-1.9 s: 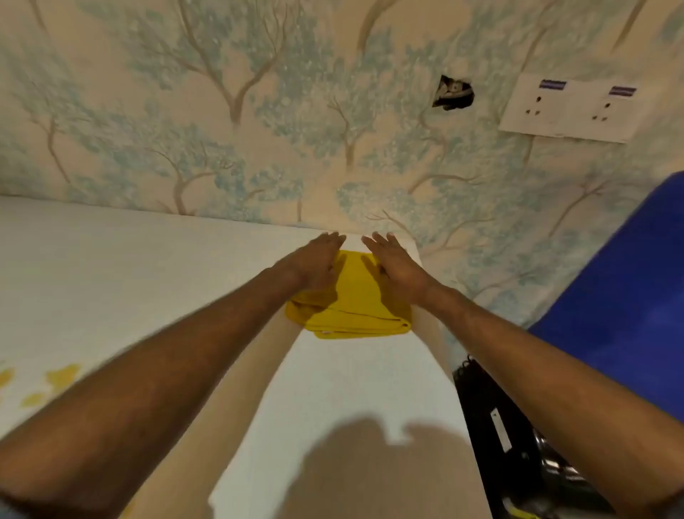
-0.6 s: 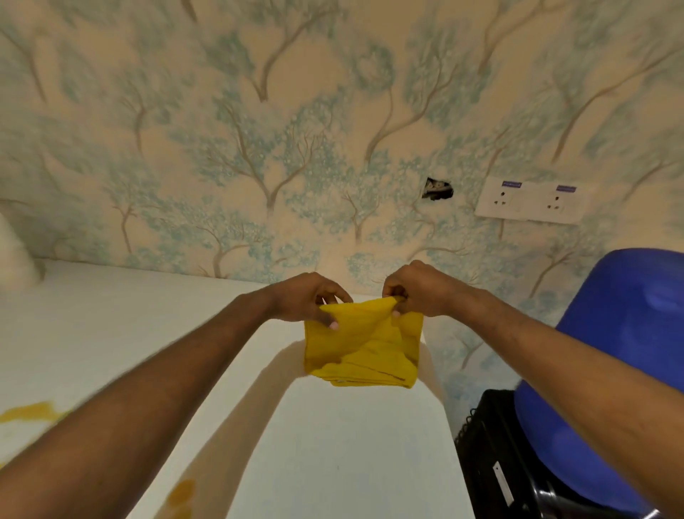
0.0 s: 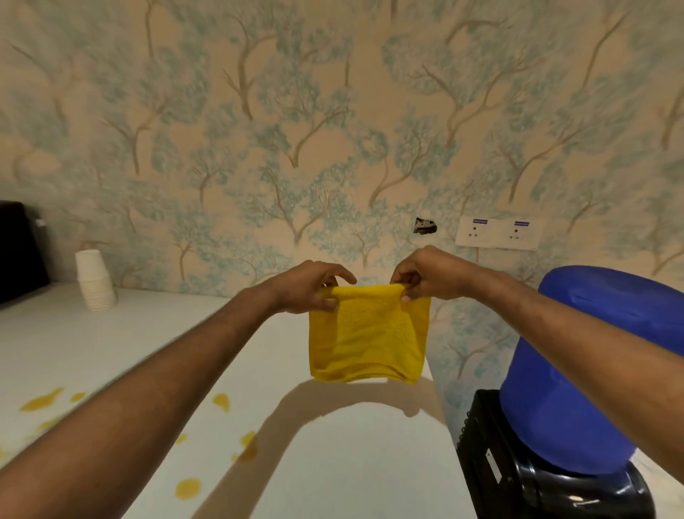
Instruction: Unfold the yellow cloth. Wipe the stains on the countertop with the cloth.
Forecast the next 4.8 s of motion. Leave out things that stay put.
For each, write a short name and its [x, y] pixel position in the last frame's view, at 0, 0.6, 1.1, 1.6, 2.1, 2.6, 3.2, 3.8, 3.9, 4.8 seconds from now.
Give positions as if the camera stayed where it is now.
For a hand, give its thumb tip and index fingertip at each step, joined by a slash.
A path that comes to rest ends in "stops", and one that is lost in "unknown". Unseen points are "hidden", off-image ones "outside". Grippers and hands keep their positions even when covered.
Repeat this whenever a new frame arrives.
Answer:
yellow cloth: [369, 334] [144, 492] outside outside [132, 400] outside outside outside outside [133, 356]
left hand: [336, 307]/[350, 281] [45, 471]/[123, 388] outside/[16, 461] outside outside outside outside outside outside outside
right hand: [403, 303]/[393, 289] [228, 409]/[209, 393] [116, 490]/[117, 454] outside [79, 404]/[120, 376] outside outside outside/[159, 501] outside [92, 354]/[142, 340]

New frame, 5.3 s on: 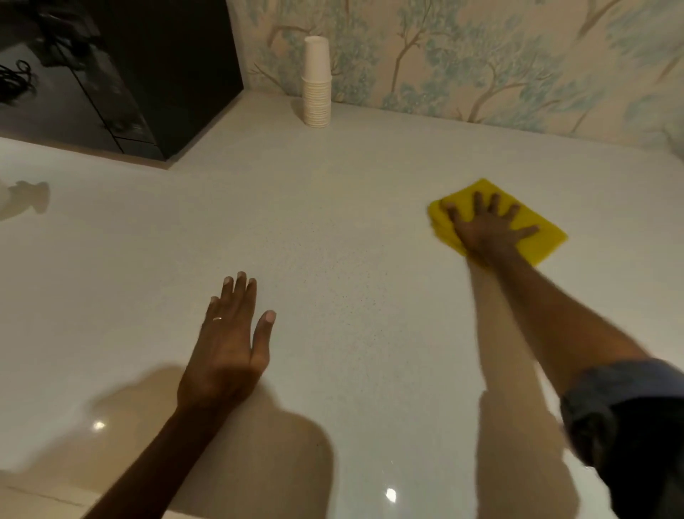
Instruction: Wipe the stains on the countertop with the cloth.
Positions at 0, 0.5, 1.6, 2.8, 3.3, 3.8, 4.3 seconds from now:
yellow cloth: [494, 223] [416, 375] [298, 294] [562, 211] [616, 264] [381, 287] [674, 396]
left hand: [266, 314]/[250, 276] [257, 313]/[243, 283] [257, 316]/[241, 280] [275, 313]/[237, 285] [259, 317]/[238, 285] [254, 316]/[232, 290] [253, 323]/[232, 294]
right hand: [446, 205]/[479, 198] [385, 377]/[392, 315] [248, 305]/[253, 260] [519, 193]/[544, 188] [558, 236]/[592, 233] [336, 291]/[352, 249] [612, 376]/[635, 336]

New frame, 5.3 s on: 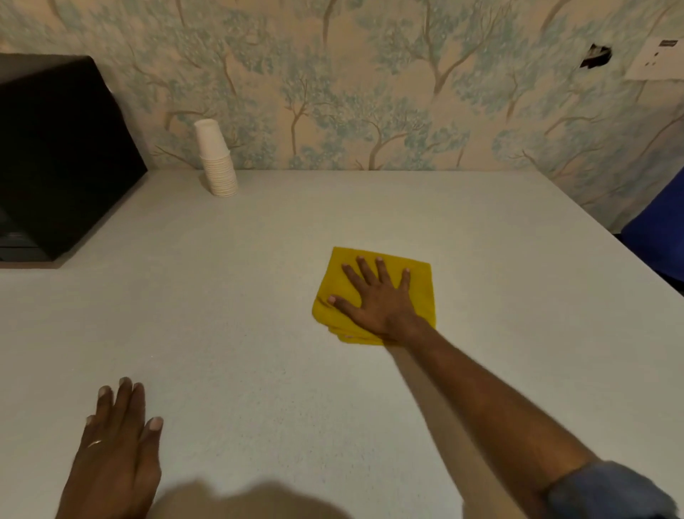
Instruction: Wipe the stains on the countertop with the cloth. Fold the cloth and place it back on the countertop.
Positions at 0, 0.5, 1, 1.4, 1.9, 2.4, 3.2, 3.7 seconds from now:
yellow cloth: [377, 295] [416, 370] [423, 415] [427, 422] [455, 420] [568, 261] [537, 191] [510, 209]
right hand: [336, 296]/[350, 263] [369, 381]/[375, 325] [457, 352]/[446, 329] [461, 361]/[450, 341] [506, 350]/[491, 329] [647, 214]/[615, 204] [584, 152]/[569, 146] [518, 206]/[519, 192]

